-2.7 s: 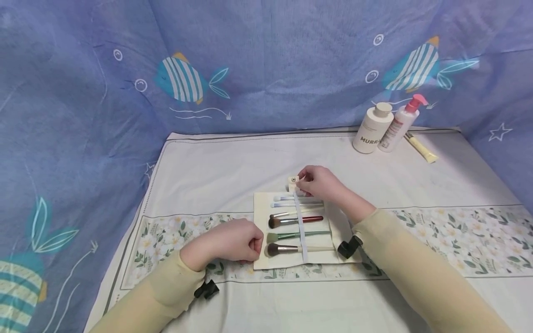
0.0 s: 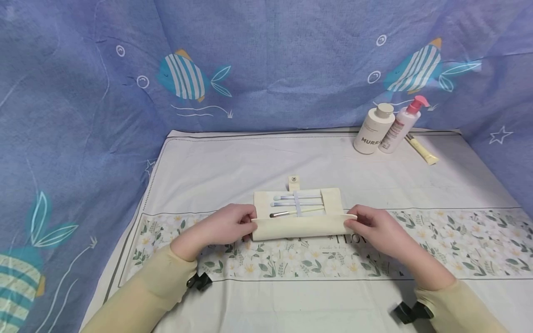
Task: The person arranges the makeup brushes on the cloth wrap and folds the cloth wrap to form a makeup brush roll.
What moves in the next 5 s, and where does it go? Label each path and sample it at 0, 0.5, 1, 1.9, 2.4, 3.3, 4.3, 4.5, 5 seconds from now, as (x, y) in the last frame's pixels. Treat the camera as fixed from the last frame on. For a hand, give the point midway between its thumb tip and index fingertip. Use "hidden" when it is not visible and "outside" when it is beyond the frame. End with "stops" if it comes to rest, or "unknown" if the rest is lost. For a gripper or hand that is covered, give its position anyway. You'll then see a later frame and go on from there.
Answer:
left hand: (254, 229) (255, 218) (254, 217) (279, 232) (276, 231) (266, 217) (264, 216) (268, 220) (264, 216)
right hand: (347, 226) (345, 217) (342, 216) (329, 222) (329, 226) (331, 218) (331, 222) (333, 223) (332, 216)

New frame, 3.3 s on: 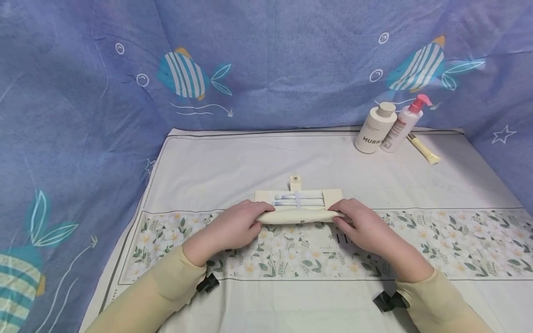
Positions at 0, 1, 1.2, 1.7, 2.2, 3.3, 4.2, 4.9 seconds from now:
cream cloth makeup brush wrap: (300, 209) (301, 221) stops
right hand: (332, 218) (332, 222) (334, 223) (333, 216) (335, 213) (319, 222) (302, 199) (299, 208)

